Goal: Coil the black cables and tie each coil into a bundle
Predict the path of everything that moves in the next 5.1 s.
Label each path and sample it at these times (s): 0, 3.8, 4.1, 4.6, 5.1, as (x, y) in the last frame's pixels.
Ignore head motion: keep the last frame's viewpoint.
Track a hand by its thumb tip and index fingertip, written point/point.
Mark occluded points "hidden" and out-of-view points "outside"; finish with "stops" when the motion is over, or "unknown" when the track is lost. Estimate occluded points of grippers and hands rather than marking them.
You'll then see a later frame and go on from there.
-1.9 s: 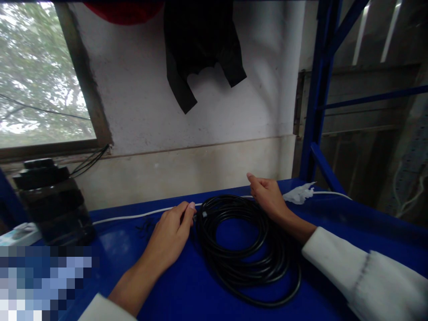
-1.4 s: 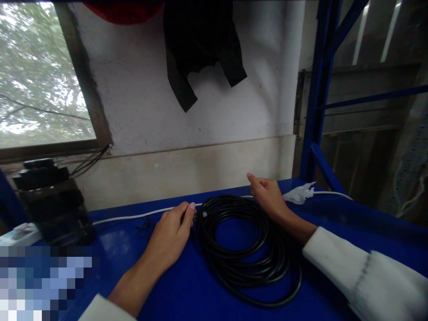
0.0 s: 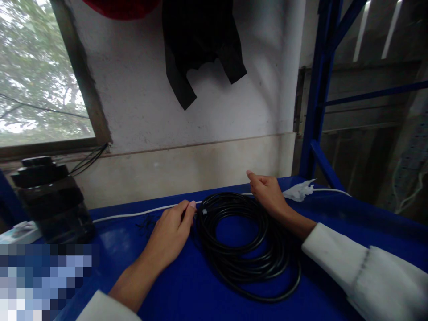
small black cable coil: hidden (201, 272) (199, 268) (209, 276) (210, 283)
left hand: (197, 202)/(194, 221) (202, 246)/(207, 226) (193, 240)/(202, 230) (207, 232)/(204, 225) (205, 233)/(204, 229)
right hand: (247, 172)/(259, 190) (226, 210)/(230, 210) (180, 197)/(194, 219) (195, 204)/(205, 220) (199, 211)/(211, 218)

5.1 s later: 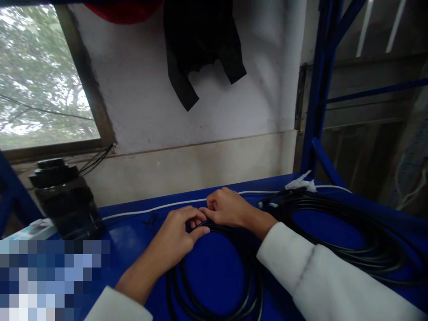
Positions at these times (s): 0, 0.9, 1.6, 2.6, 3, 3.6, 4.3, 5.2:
black twist tie: hidden hidden (159, 214) (156, 216) (155, 216) (155, 214) (167, 205) (191, 206)
left hand: (209, 229)/(208, 225) (173, 210)/(172, 209) (164, 213)/(167, 210) (161, 212)/(164, 209) (159, 213)/(165, 210) (158, 211)/(166, 207) (165, 203)/(174, 205) (195, 203)/(200, 203)
right hand: (203, 209)/(214, 215) (190, 247)/(200, 226) (190, 249)/(201, 228) (190, 248)/(201, 228) (190, 248)/(201, 228) (195, 241)/(201, 231) (198, 237)/(198, 225) (189, 211)/(191, 210)

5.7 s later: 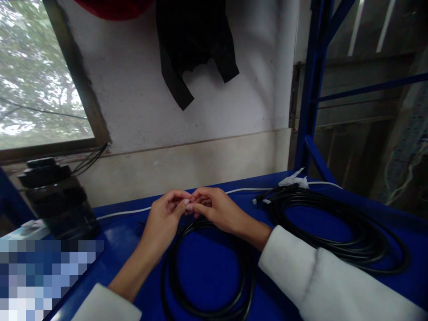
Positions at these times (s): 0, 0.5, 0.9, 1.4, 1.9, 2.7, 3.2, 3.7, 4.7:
black twist tie: (188, 206) (192, 204) (193, 202) (194, 200) (193, 199) (194, 198) (190, 193) (190, 197) (202, 185)
left hand: (193, 200)/(192, 198) (196, 205)/(195, 199) (196, 206)/(194, 202) (196, 204)/(198, 205) (194, 199)/(191, 205) (196, 201)/(198, 201) (196, 203)/(193, 196) (195, 201)/(192, 197) (203, 226)/(200, 224)
right hand: (185, 208)/(186, 209) (191, 199)/(193, 203) (193, 198)/(196, 201) (193, 195)/(196, 199) (195, 193)/(197, 198) (195, 191)/(198, 192) (189, 196)/(190, 199) (189, 199)/(190, 198) (196, 188)/(202, 191)

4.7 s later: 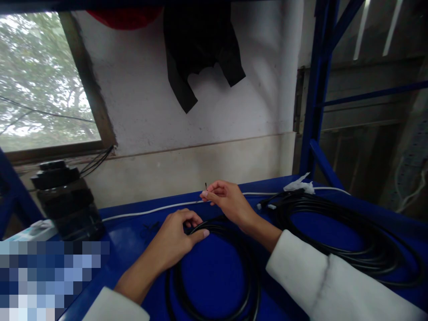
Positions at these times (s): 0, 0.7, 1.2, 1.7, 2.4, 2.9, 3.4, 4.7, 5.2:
small black cable coil: (213, 273) (207, 269) (206, 269) (206, 267) (206, 266) (206, 267) (207, 267) (206, 271) (207, 273)
black twist tie: (206, 189) (198, 211) (198, 212) (199, 210) (199, 208) (201, 208) (203, 210) (202, 213) (203, 213)
left hand: (207, 231)/(204, 228) (202, 222)/(204, 222) (199, 222)/(203, 220) (196, 218)/(199, 213) (195, 217)/(197, 214) (195, 217)/(197, 214) (194, 218)/(206, 221) (209, 226)/(205, 231) (206, 226)/(206, 231)
right hand: (200, 193)/(206, 195) (197, 207)/(199, 210) (198, 208)/(198, 211) (199, 205)/(200, 211) (199, 202)/(201, 209) (200, 203)/(202, 210) (202, 201)/(205, 210) (202, 206)/(204, 214) (202, 205)/(203, 214)

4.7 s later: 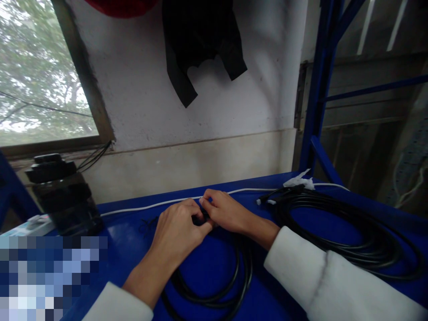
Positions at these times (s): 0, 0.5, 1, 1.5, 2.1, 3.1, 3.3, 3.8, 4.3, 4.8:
right hand: (202, 201)/(204, 208) (202, 200)/(203, 208) (203, 197)/(204, 206) (201, 199)/(202, 208) (200, 200)/(201, 209) (201, 196)/(202, 205) (201, 197)/(201, 205) (203, 202)/(202, 208) (202, 210)/(201, 214) (201, 211)/(200, 213)

